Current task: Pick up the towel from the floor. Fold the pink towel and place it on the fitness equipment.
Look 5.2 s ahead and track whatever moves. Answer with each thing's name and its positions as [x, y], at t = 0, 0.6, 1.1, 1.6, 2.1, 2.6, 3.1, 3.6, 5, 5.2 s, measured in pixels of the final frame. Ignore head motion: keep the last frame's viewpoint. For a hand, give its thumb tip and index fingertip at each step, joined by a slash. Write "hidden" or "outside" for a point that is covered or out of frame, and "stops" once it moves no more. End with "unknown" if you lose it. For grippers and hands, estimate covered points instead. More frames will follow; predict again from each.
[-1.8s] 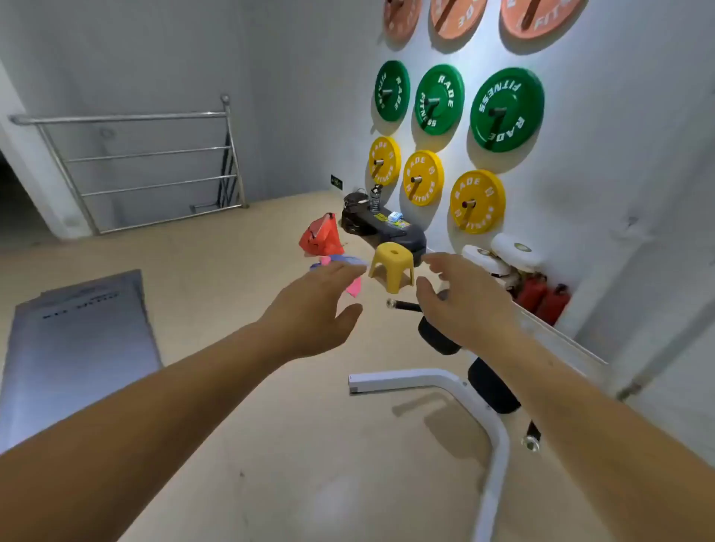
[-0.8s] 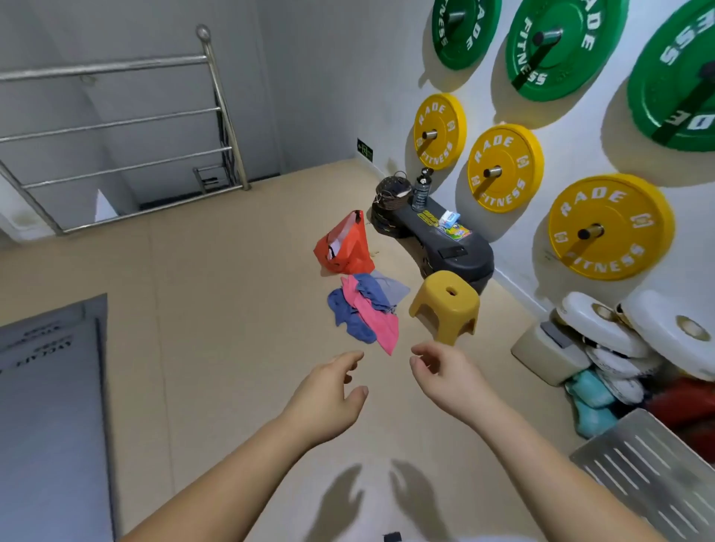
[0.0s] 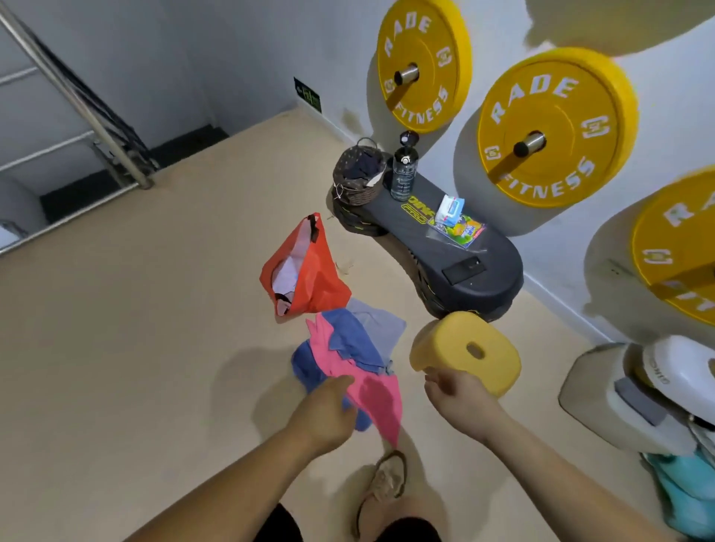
pink towel: [366, 386] [366, 386] [350, 380] [352, 375] [355, 347] [384, 358] outside hidden hidden hidden
dark blue towel: [311, 369] [311, 369] [329, 383] [336, 380] [334, 336] [316, 308] hidden hidden hidden hidden
medium blue towel: [353, 339] [353, 339] [349, 334] [350, 329] [362, 302] [414, 268] hidden hidden hidden hidden
left hand: [352, 409]/[353, 385] [333, 359]/[330, 357] [321, 351]/[307, 349] [348, 346]/[350, 346] [352, 315]/[352, 309] [387, 290]/[390, 263] unknown
right hand: [429, 385]/[424, 388] [371, 360]/[372, 354] [359, 348]/[368, 348] [348, 354]/[353, 354] [354, 316]/[360, 316] [395, 286]/[408, 297] unknown

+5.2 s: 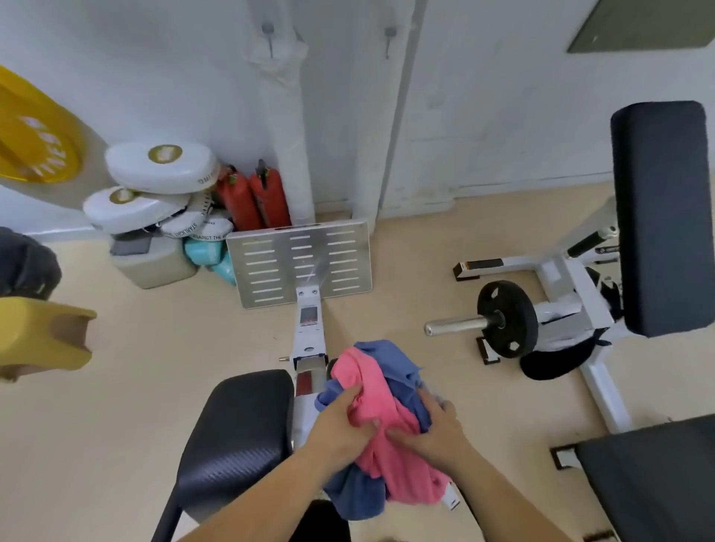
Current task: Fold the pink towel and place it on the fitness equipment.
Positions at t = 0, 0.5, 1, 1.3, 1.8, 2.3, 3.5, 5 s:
pink towel: [382, 422] [380, 426] [382, 439] [388, 449] [370, 444] [378, 476] [369, 450] outside
dark blue towel: [355, 486] outside outside outside outside outside [302, 476] hidden
medium blue towel: [398, 378] [441, 421] outside stops
left hand: [372, 419]/[359, 380] [348, 437]/[348, 429] [354, 427]/[350, 459] [348, 408]/[358, 430] [317, 376]/[329, 384] [343, 404]/[354, 401] [289, 418]/[276, 370] outside
right hand: [386, 431]/[412, 387] [401, 440]/[418, 380] [395, 457]/[392, 395] [408, 459]/[391, 402] [409, 448]/[407, 439] [362, 444]/[354, 434] [379, 400]/[375, 389] outside

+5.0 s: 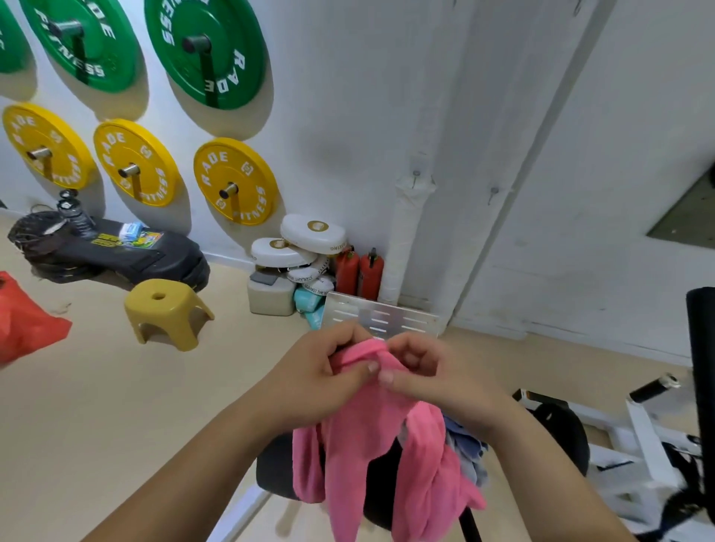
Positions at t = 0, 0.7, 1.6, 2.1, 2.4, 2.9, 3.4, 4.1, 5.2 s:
pink towel: [357, 425] [361, 457] [434, 530] outside outside [431, 488] outside outside [448, 523]
left hand: [373, 362]/[381, 357] [261, 424]/[267, 429] [419, 488]/[456, 487] [447, 470]/[468, 449] [418, 460]/[438, 463] [359, 419]/[358, 408] [435, 478]/[452, 479] [437, 498]/[456, 495] [379, 482]/[391, 481]
right hand: [383, 375]/[375, 357] [441, 382]/[447, 397] [461, 485]/[457, 514] [463, 500]/[448, 501] [468, 487]/[461, 490] [507, 459]/[494, 453] [448, 469]/[437, 484] [462, 516]/[429, 515] [477, 428]/[479, 439]

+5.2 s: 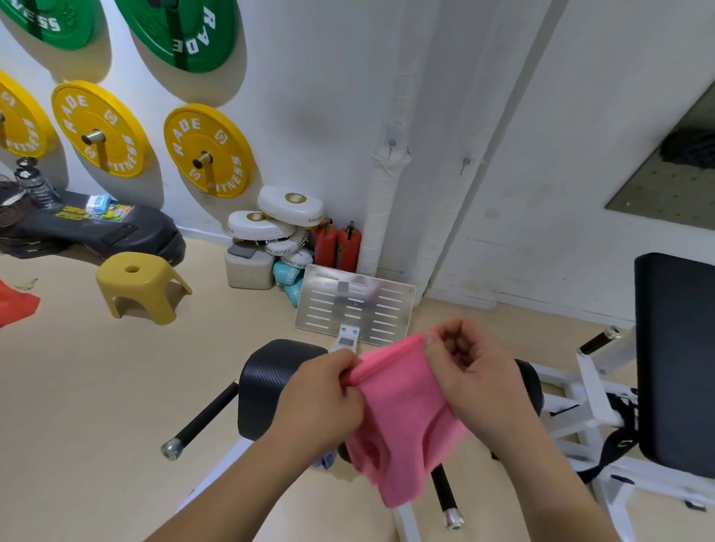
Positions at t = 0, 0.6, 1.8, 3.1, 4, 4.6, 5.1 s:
pink towel: [402, 413] [435, 403] [508, 421] [290, 333] [298, 329] [287, 355] [287, 359]
left hand: [346, 392]/[356, 390] [398, 405]/[400, 396] [440, 378]/[454, 364] [236, 294]/[238, 306] [258, 287]/[260, 291] [226, 359]/[236, 362] [244, 346]/[244, 352]
right hand: [427, 337]/[428, 343] [479, 321]/[479, 334] [632, 415]/[623, 418] [366, 323]/[363, 333] [373, 310]/[373, 315] [342, 390]/[341, 392] [332, 391]/[341, 402]

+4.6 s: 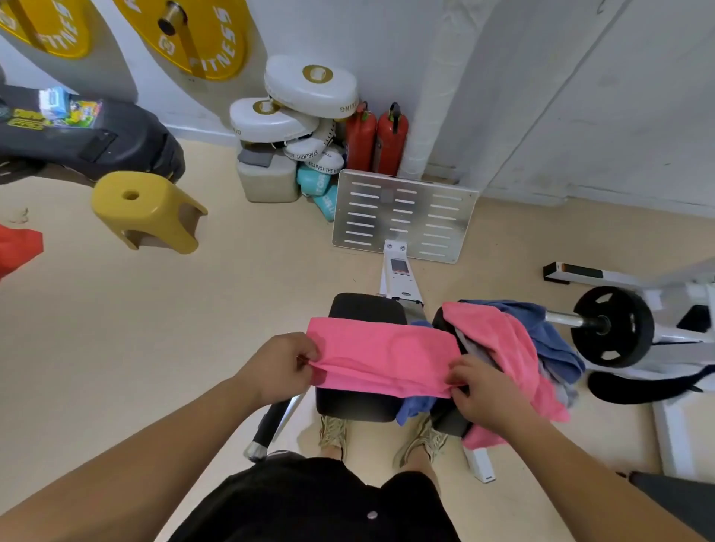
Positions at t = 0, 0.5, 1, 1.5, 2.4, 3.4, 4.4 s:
pink towel: [382, 358] [379, 359] [379, 365] [339, 341] [364, 352] [365, 350] [359, 356]
left hand: [303, 371]/[315, 371] [320, 346]/[318, 347] [323, 348]/[317, 348] [279, 311]/[268, 318] [381, 367]/[390, 347] [379, 386]/[377, 339] [485, 364]/[480, 365]
right hand: [456, 393]/[451, 390] [439, 389]/[451, 400] [430, 352]/[431, 341] [399, 340]/[405, 333] [393, 337]/[391, 341] [386, 381]/[388, 379] [524, 370]/[521, 362]

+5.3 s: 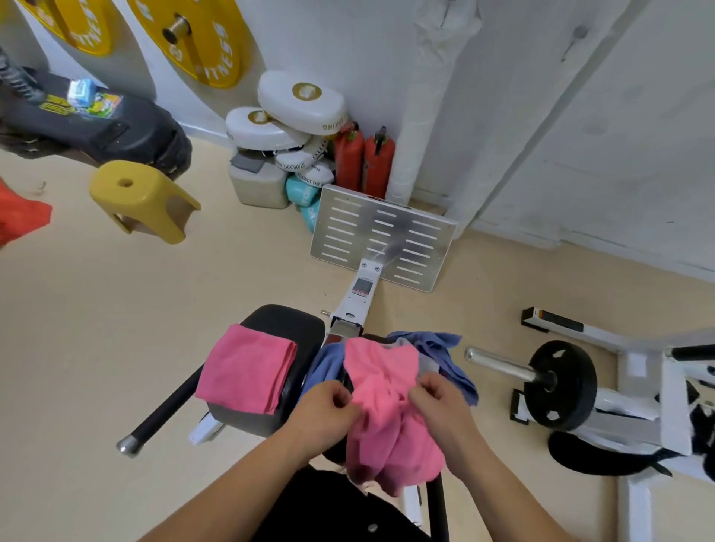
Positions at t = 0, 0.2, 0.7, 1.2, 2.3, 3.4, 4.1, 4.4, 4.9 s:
pink towel: [388, 413] [389, 413] [386, 405] [372, 408] outside outside outside outside outside
left hand: [358, 406]/[351, 414] [370, 404]/[372, 389] [357, 397]/[357, 401] [348, 409]/[352, 407] [306, 456]/[270, 400] outside outside outside outside
right hand: [408, 400]/[421, 407] [406, 418]/[414, 435] [422, 381]/[427, 394] [392, 417]/[399, 405] outside outside outside outside outside

